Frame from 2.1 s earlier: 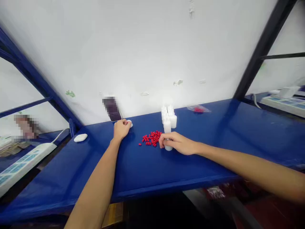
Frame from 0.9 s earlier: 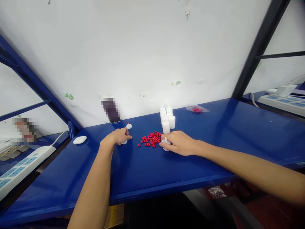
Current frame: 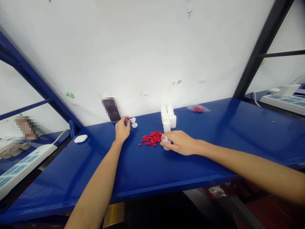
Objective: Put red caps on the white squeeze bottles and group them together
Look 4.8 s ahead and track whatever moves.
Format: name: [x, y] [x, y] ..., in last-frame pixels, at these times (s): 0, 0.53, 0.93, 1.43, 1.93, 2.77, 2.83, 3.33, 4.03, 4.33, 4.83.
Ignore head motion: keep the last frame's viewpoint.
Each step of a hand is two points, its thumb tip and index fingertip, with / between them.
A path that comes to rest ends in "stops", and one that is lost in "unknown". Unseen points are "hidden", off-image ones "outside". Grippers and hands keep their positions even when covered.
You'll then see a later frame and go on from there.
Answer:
stack of white nozzle lids: [166, 144] [166, 144] [166, 145] [164, 155] [171, 131] [176, 139] [176, 140] [172, 139] [172, 142] [172, 137] [170, 140]
white nozzle lid: hidden hidden hidden hidden hidden hidden hidden [165, 132] [132, 120] [129, 121] [129, 120]
small red cap: [140, 144] [140, 144] [140, 144] [140, 142] [153, 116] [157, 122] [157, 122] [160, 126] [140, 120] [134, 119] [127, 117]
left hand: [129, 121]/[131, 119] [132, 119]/[134, 116] [132, 123]/[133, 120] [141, 141]/[141, 139] [151, 116]/[152, 114] [174, 134]/[175, 133] [175, 135]/[176, 135] [163, 124]/[164, 124] [131, 117]/[134, 117] [127, 117]/[130, 118] [128, 118]/[131, 117]
right hand: [161, 143]/[169, 147] [161, 144]/[168, 147] [161, 147]/[165, 147] [163, 161]/[159, 160] [162, 130]/[163, 135] [168, 129]/[172, 141] [167, 132]/[172, 143] [165, 127]/[162, 136] [160, 152]/[175, 143] [165, 138]/[175, 143] [163, 146]/[172, 144]

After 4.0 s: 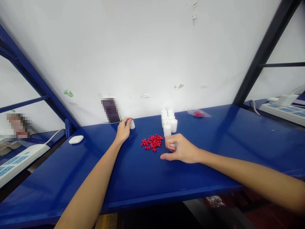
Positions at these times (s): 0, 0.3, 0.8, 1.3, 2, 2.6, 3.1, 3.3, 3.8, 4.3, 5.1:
stack of white nozzle lids: [173, 146] [174, 141] [171, 145] [169, 145] [173, 132] [177, 118] [170, 117] [167, 120] [167, 122] [171, 126] hidden
tall stack of white nozzle lids: [167, 130] [167, 130] [167, 130] [167, 130] [167, 130] [167, 130] [167, 130] [167, 130] [167, 131] [170, 135] [174, 143]
white nozzle lid: [132, 122] [129, 122] [129, 121] [127, 121] [129, 122] [127, 122] stops
small red cap: [140, 122] [134, 120] [126, 118] [127, 118] [126, 119] [125, 119] stops
left hand: [131, 119]/[134, 119] [127, 118]/[130, 120] [127, 119]/[130, 119] [128, 120]/[130, 118] [128, 120]/[128, 119] [126, 117]/[127, 116] [140, 122]/[141, 124] [140, 125]/[140, 128] [144, 126]/[144, 130] [145, 129]/[146, 129] [155, 139]/[161, 136]
right hand: [160, 157]/[176, 148] [166, 142]/[176, 147] [163, 150]/[173, 149] [164, 149]/[172, 148] [171, 134]/[174, 138] [176, 122]/[173, 117] [168, 121]/[170, 114] [165, 124]/[167, 117] [164, 126]/[166, 120] [170, 129]/[170, 125] [169, 137]/[171, 144]

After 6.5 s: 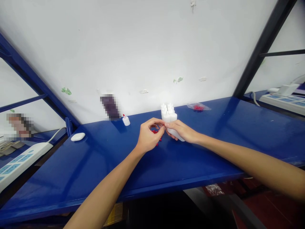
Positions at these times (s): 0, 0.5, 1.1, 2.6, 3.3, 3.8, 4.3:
tall stack of white nozzle lids: [176, 134] [175, 134] [173, 127] [173, 134] [174, 134] [175, 135] [176, 136]
white nozzle lid: hidden [166, 127] [122, 116] [125, 117] stops
small red cap: [149, 120] [134, 117] [120, 115] stops
small red cap: hidden hidden hidden [142, 135] [148, 122] [168, 127] hidden
left hand: [165, 126]/[166, 125] [167, 131]/[170, 123] [128, 112]/[128, 112] [140, 136]/[143, 135] [150, 123]/[150, 122] [170, 130]/[169, 127] [173, 133]/[174, 131]

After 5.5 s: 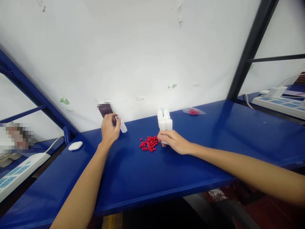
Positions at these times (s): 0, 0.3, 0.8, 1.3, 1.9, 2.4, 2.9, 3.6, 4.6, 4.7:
white nozzle lid: hidden hidden hidden [161, 141] [164, 141] [164, 138] [147, 135] [130, 132] [129, 129] [129, 129]
small red cap: hidden [141, 141] [151, 134] [156, 139] [159, 140] [160, 139] [143, 134] [128, 130] [128, 126] [128, 126]
left hand: [119, 119]/[119, 116] [140, 141]/[144, 138] [149, 135]/[152, 134] [157, 138]/[161, 137] [161, 142]/[163, 141] [161, 141]/[165, 138] [160, 139]/[162, 140] [129, 133]/[130, 132] [139, 142]/[139, 145] [137, 143]/[138, 144]
right hand: [158, 137]/[162, 144] [159, 134]/[161, 142] [158, 139]/[163, 140] [159, 144]/[160, 144] [161, 144]/[160, 144] [160, 142]/[156, 138] [156, 138]/[155, 136] [158, 147]/[155, 141] [161, 145]/[159, 147] [161, 146]/[159, 146]

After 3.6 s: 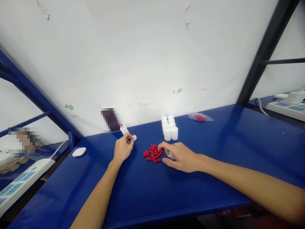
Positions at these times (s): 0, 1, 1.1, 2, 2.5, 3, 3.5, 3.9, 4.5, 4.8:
small red cap: hidden hidden hidden hidden [143, 157] [150, 155] [160, 151] hidden hidden hidden
left hand: [133, 139]/[133, 138] [143, 150]/[143, 153] [141, 151]/[142, 152] [144, 150]/[141, 156] [142, 154]/[137, 155] [146, 148]/[143, 152] [162, 149]/[160, 146] [165, 150]/[165, 148] stops
right hand: [163, 159]/[160, 151] [167, 156]/[165, 157] [167, 156]/[164, 157] [153, 144]/[162, 152] [158, 145]/[165, 150] [158, 147]/[167, 153] [161, 142]/[165, 155] [159, 148]/[165, 158] [161, 146]/[167, 155] [161, 147]/[162, 149]

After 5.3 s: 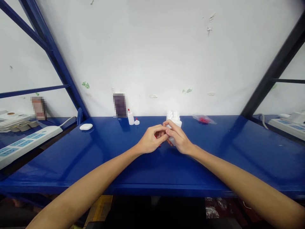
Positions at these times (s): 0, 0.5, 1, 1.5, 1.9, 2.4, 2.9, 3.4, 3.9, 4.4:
tall stack of white nozzle lids: [172, 139] [171, 135] [170, 138] [169, 138] [169, 141] [172, 140] [173, 137] [173, 138] [174, 139] [179, 130]
white nozzle lid: [167, 132] [138, 116] [138, 118] stops
white nozzle lid: hidden hidden hidden hidden hidden hidden [172, 134] [172, 135] [171, 135] [133, 106]
small red cap: hidden hidden hidden hidden hidden [150, 139] [162, 125] [169, 130] [150, 114] [138, 105]
left hand: [172, 136]/[173, 134] [137, 113]/[137, 113] [138, 116]/[138, 115] [138, 116]/[139, 115] [145, 136]/[147, 136] [147, 140]/[152, 139] [162, 126]/[161, 125] [171, 131]/[170, 130] [174, 136]/[172, 133] [138, 105]/[137, 104]
right hand: [166, 129]/[163, 130] [159, 137]/[162, 135] [161, 140]/[161, 141] [161, 140]/[162, 142] [166, 137]/[162, 141] [167, 131]/[163, 137] [168, 129]/[164, 127] [168, 130]/[162, 121] [169, 131]/[162, 123] [162, 133]/[159, 130]

